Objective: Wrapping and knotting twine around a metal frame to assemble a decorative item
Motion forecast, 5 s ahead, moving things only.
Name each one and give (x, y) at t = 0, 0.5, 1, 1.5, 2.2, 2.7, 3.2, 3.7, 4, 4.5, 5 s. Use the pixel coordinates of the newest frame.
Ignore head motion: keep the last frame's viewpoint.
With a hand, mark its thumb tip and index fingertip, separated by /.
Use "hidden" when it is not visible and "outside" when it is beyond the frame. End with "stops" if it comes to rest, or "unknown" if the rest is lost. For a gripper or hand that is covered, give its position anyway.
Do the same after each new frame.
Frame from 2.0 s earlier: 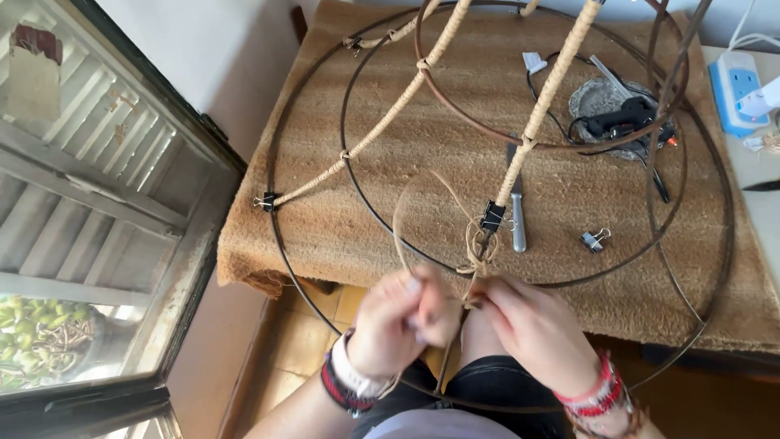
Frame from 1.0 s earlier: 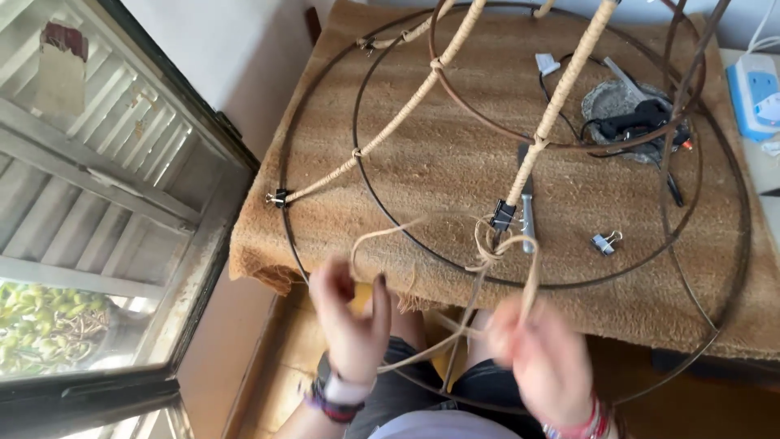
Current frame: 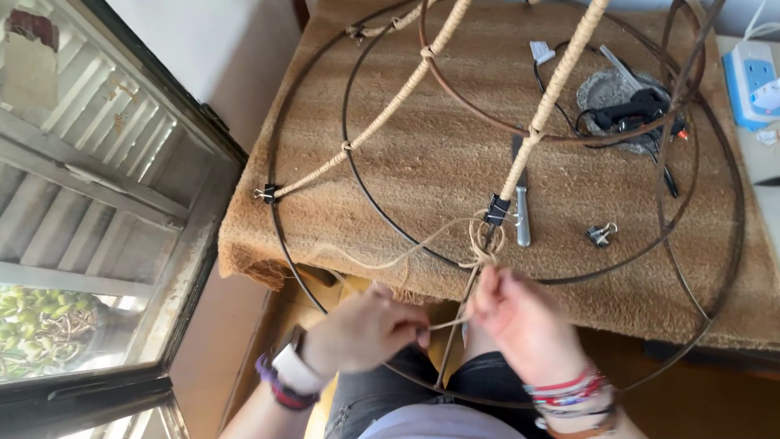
beige twine: (469, 271) (430, 228) (469, 258) (479, 260) (476, 273) (479, 267) (483, 268) (494, 281) (486, 277) stops
left hand: (427, 323)/(431, 339) (422, 276)/(384, 261) (442, 247)/(447, 234) (455, 231)/(460, 228) (491, 309)/(501, 308) (479, 304)/(489, 306) (491, 365)/(506, 365) (503, 334)/(524, 310) (456, 368)/(482, 359) (472, 325)/(484, 323) (491, 306)/(498, 300)
right hand: (506, 277)/(483, 289) (498, 299)/(479, 285) (498, 257)/(487, 252) (499, 273)/(491, 265) (517, 307)/(500, 298) (604, 329)/(587, 346) (551, 336)/(550, 357) (506, 378)/(499, 386) (509, 357)/(506, 376) (524, 330)/(514, 340) (517, 301)/(496, 287)

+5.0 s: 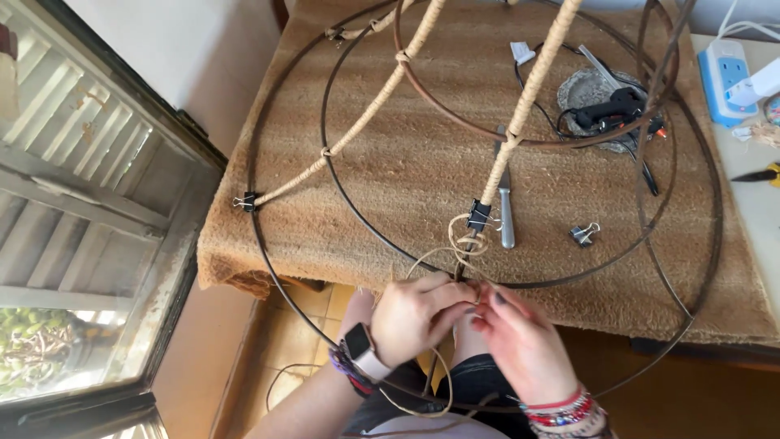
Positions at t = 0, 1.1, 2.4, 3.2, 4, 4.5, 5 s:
beige twine: (463, 271) (440, 245) (427, 259) (463, 254) (450, 259) (451, 257) (458, 260)
left hand: (471, 305)/(477, 298) (458, 332)/(478, 319) (407, 308)/(428, 298) (449, 246)/(455, 234) (469, 312)/(483, 307) (501, 371)/(488, 389) (498, 406)/(515, 425)
right hand: (498, 298)/(477, 284) (481, 388)/(474, 393) (496, 357)/(509, 354) (478, 257)/(475, 258) (553, 380)/(579, 380) (543, 326)/(511, 316) (536, 316)/(491, 309)

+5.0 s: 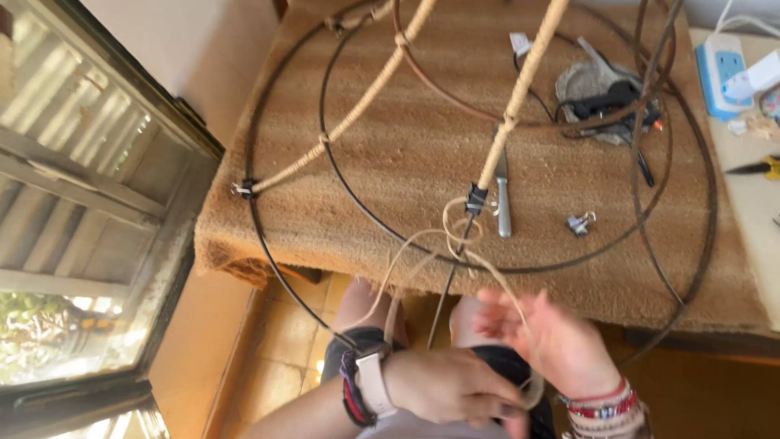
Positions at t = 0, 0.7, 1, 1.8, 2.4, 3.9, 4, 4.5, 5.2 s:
beige twine: (457, 250) (463, 256) (448, 240) (474, 242) (473, 239) (479, 249) (463, 236) (471, 237) (427, 233)
left hand: (494, 392)/(511, 412) (461, 306)/(486, 292) (425, 352)/(423, 344) (458, 251)/(456, 259) (477, 263)/(474, 266) (391, 301)/(402, 322) (428, 306)/(424, 319) (419, 370)/(403, 370) (483, 309)/(499, 277)
right hand: (533, 306)/(488, 299) (456, 393)/(451, 405) (536, 292)/(486, 282) (495, 251)/(485, 249) (504, 262)/(492, 267) (619, 310)/(627, 314) (632, 326)/(628, 334) (602, 285)/(581, 299) (479, 358)/(472, 371)

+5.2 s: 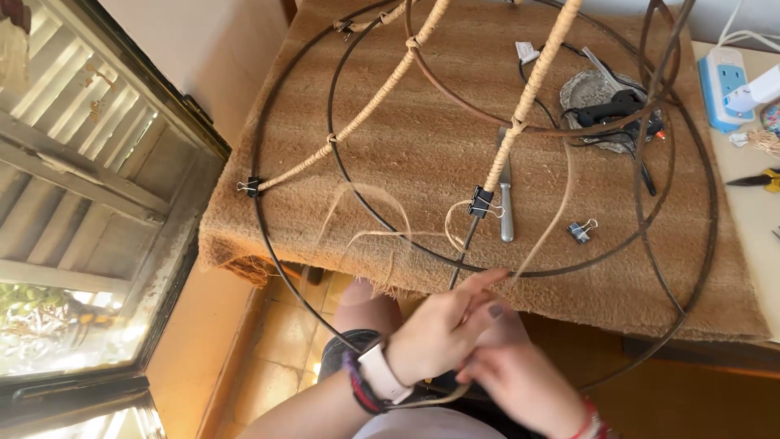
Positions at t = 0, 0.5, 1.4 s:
beige twine: (427, 235) (370, 232) (496, 283)
left hand: (480, 311)/(497, 280) (466, 259)/(457, 249) (486, 305)/(473, 294)
right hand: (475, 359)/(468, 373) (506, 288)/(496, 268) (518, 298)/(515, 294)

